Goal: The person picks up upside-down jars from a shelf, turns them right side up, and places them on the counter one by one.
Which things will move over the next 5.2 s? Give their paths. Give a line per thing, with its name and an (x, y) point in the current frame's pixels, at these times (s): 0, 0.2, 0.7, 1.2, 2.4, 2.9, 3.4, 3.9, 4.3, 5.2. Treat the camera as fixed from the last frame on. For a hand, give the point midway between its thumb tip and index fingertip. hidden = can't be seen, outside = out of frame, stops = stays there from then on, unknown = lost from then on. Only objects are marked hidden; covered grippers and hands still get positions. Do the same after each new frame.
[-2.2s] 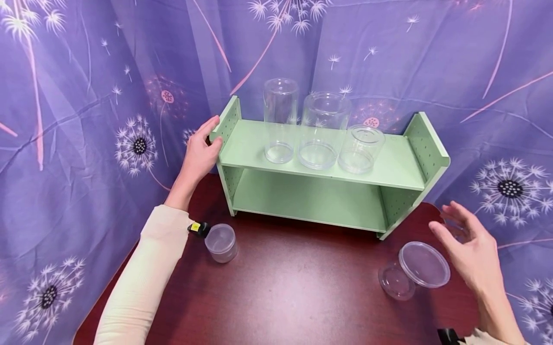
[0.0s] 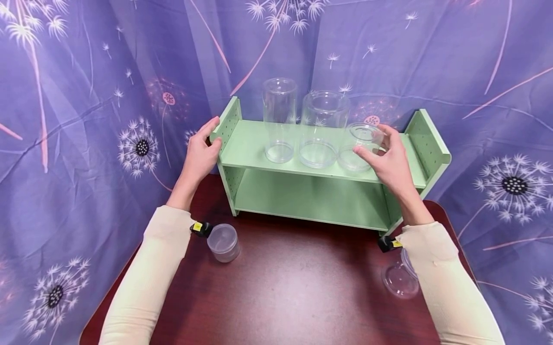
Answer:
short clear plastic jar: (360, 148) (360, 148) (361, 148) (374, 149) (396, 186) (378, 217) (352, 236) (336, 245) (327, 248) (315, 246)
left hand: (222, 126) (222, 127) (222, 126) (221, 125) (248, 166) (282, 208) (308, 237) (314, 248) (317, 253) (307, 248)
right hand: (370, 136) (370, 136) (373, 137) (388, 137) (416, 181) (396, 212) (369, 229) (353, 241) (345, 244) (346, 242)

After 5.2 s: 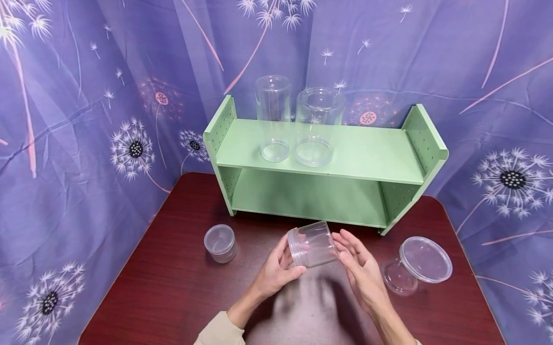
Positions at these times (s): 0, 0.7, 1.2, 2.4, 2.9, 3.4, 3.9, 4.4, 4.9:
short clear plastic jar: (312, 245) (295, 242) (279, 236) (266, 229) (270, 236) (272, 245) (269, 254) (264, 257) (261, 256)
left hand: (304, 247) (283, 242) (266, 236) (262, 223) (268, 231) (273, 238) (271, 248) (267, 250) (264, 249)
right hand: (343, 241) (414, 197) (452, 157) (442, 143) stops

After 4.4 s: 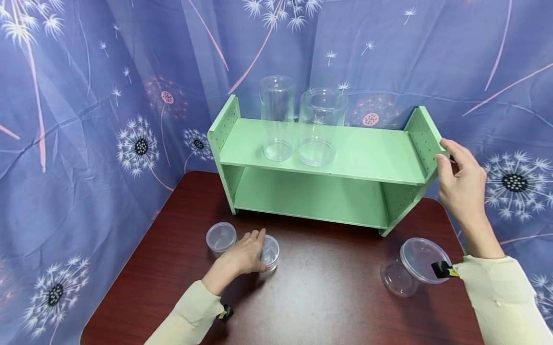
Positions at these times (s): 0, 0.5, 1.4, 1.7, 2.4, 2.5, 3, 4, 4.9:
tall narrow clear jar: (277, 119) (277, 119) (277, 119) (277, 119) (277, 119) (277, 119) (277, 119) (278, 118) (250, 126)
left hand: (268, 249) (266, 247) (261, 202) (255, 173) (257, 107) (259, 102) (270, 93) (282, 89) (255, 95)

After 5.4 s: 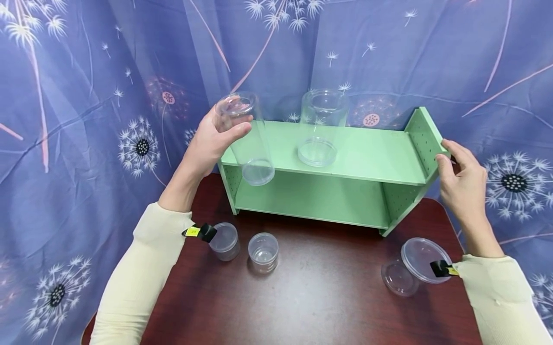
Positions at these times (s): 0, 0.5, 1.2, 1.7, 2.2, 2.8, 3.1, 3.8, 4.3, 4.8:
tall narrow clear jar: (248, 139) (251, 160) (266, 191) (269, 203) (279, 208) (289, 217) (297, 221) (301, 227) (306, 230) (319, 231)
left hand: (249, 112) (249, 134) (261, 165) (259, 176) (267, 182) (273, 192) (279, 195) (283, 203) (284, 208) (274, 207)
right hand: (444, 146) (444, 146) (448, 146) (466, 164) (414, 202) (350, 237) (335, 244) (324, 249) (329, 249) (346, 244)

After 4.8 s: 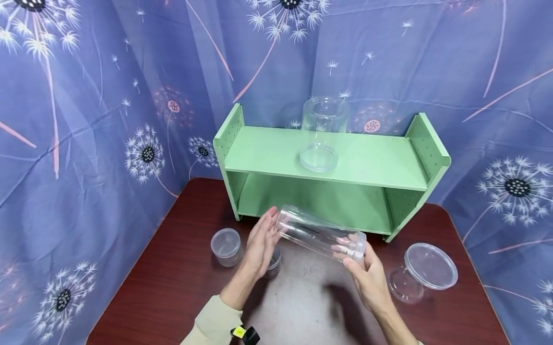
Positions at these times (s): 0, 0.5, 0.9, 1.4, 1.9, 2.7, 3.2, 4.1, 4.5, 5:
tall narrow clear jar: (321, 236) (343, 235) (355, 234) (373, 231) (399, 225) (383, 240) (370, 255) (370, 266) stops
left hand: (276, 212) (250, 194) (230, 174) (207, 144) (222, 131) stops
right hand: (348, 248) (374, 244) (389, 238) (409, 229) (432, 225) (400, 231) (380, 244) (379, 254) (382, 255) (385, 255)

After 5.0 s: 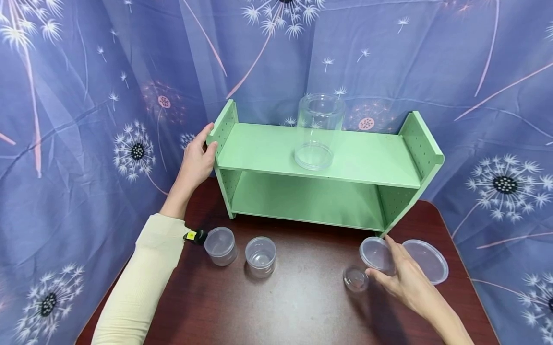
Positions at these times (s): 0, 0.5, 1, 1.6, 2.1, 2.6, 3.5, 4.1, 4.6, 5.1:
large wide clear jar: (318, 132) (318, 132) (318, 132) (318, 132) (318, 132) (318, 132) (322, 133) (356, 139) (382, 167) (388, 191)
right hand: (379, 252) (396, 222) (400, 178) (373, 138) (346, 119) (334, 109) (331, 110) (372, 116) (405, 148) (413, 177)

